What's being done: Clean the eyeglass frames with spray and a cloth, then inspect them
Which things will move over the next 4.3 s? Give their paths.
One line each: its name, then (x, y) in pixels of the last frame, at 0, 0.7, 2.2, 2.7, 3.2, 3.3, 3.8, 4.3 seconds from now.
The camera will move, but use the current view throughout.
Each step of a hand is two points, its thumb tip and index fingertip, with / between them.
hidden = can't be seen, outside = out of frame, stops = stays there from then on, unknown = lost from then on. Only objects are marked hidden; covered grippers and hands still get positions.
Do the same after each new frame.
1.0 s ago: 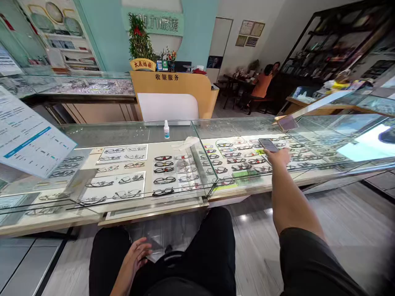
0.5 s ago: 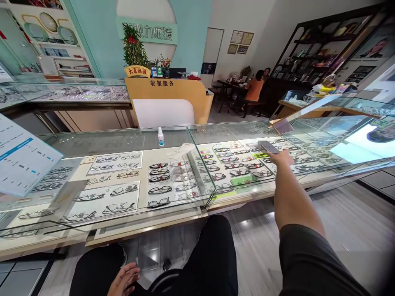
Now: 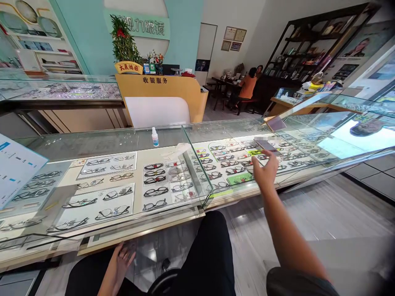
white display case drawer: (142, 232) (145, 233) (147, 250) stops
left hand: (124, 242)/(125, 240) (125, 246)/(126, 249) unknown
right hand: (253, 157)/(261, 152) (216, 211)/(215, 206) (261, 143)/(269, 145) (260, 141)/(270, 137) (179, 230)/(184, 233) (178, 222)/(178, 222) (187, 199)/(187, 195) (184, 193)/(184, 194)

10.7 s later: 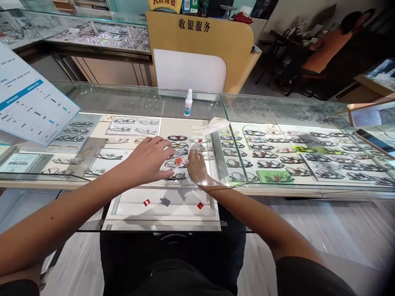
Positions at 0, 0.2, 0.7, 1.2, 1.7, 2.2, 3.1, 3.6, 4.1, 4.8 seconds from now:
white cleaning cloth: (214, 126) (214, 126) (214, 126) (214, 126) (214, 126) (214, 126) (214, 126) (214, 126) (214, 126) (217, 118)
clear eyeglasses with red tag: (175, 163) (175, 161) (184, 166) (183, 166) (178, 166) stops
clear eyeglasses: (201, 153) (201, 153) (199, 149) (196, 153) (195, 157) (184, 186) (177, 145) stops
left hand: (173, 169)/(170, 160) (171, 168)/(167, 161) (180, 170)/(176, 164) (185, 171)/(180, 160) (142, 141)/(138, 140) (134, 139)/(130, 140) stops
right hand: (190, 162)/(188, 154) (197, 162)/(195, 154) (201, 157)/(200, 152) (200, 158)/(198, 155) (199, 161)/(200, 159) (189, 189)/(189, 189) (178, 139)/(178, 140) (176, 144)/(176, 142) (178, 139)/(177, 136) (222, 119)/(221, 115)

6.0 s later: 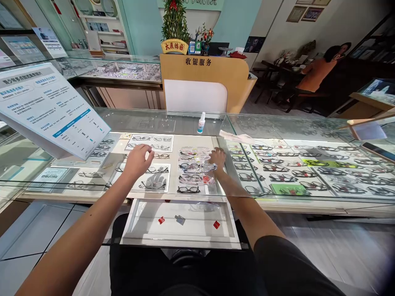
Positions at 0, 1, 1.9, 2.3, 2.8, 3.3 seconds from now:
clear eyeglasses with red tag: (209, 156) (184, 207) (193, 142) stops
right hand: (205, 157)/(204, 157) (190, 213)/(186, 211) (189, 142)/(191, 148) (191, 141)/(193, 148) (196, 172)/(186, 170) (241, 228)/(232, 225)

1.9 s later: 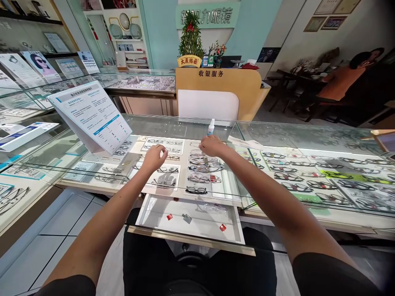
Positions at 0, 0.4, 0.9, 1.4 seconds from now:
right hand: (199, 144)/(201, 150) (201, 144)/(203, 151) (204, 169)/(196, 168) (245, 224)/(237, 221)

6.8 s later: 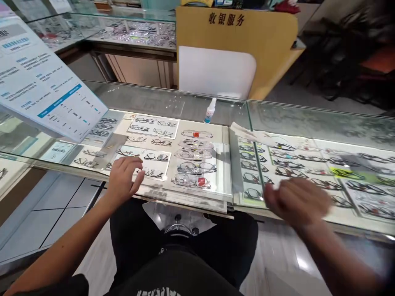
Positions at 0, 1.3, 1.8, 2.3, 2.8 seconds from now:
bunch of black eyeglasses: (191, 163) (191, 167) (190, 173) (180, 197) (150, 160)
left hand: (144, 170)/(144, 168) (135, 228)/(129, 202) stops

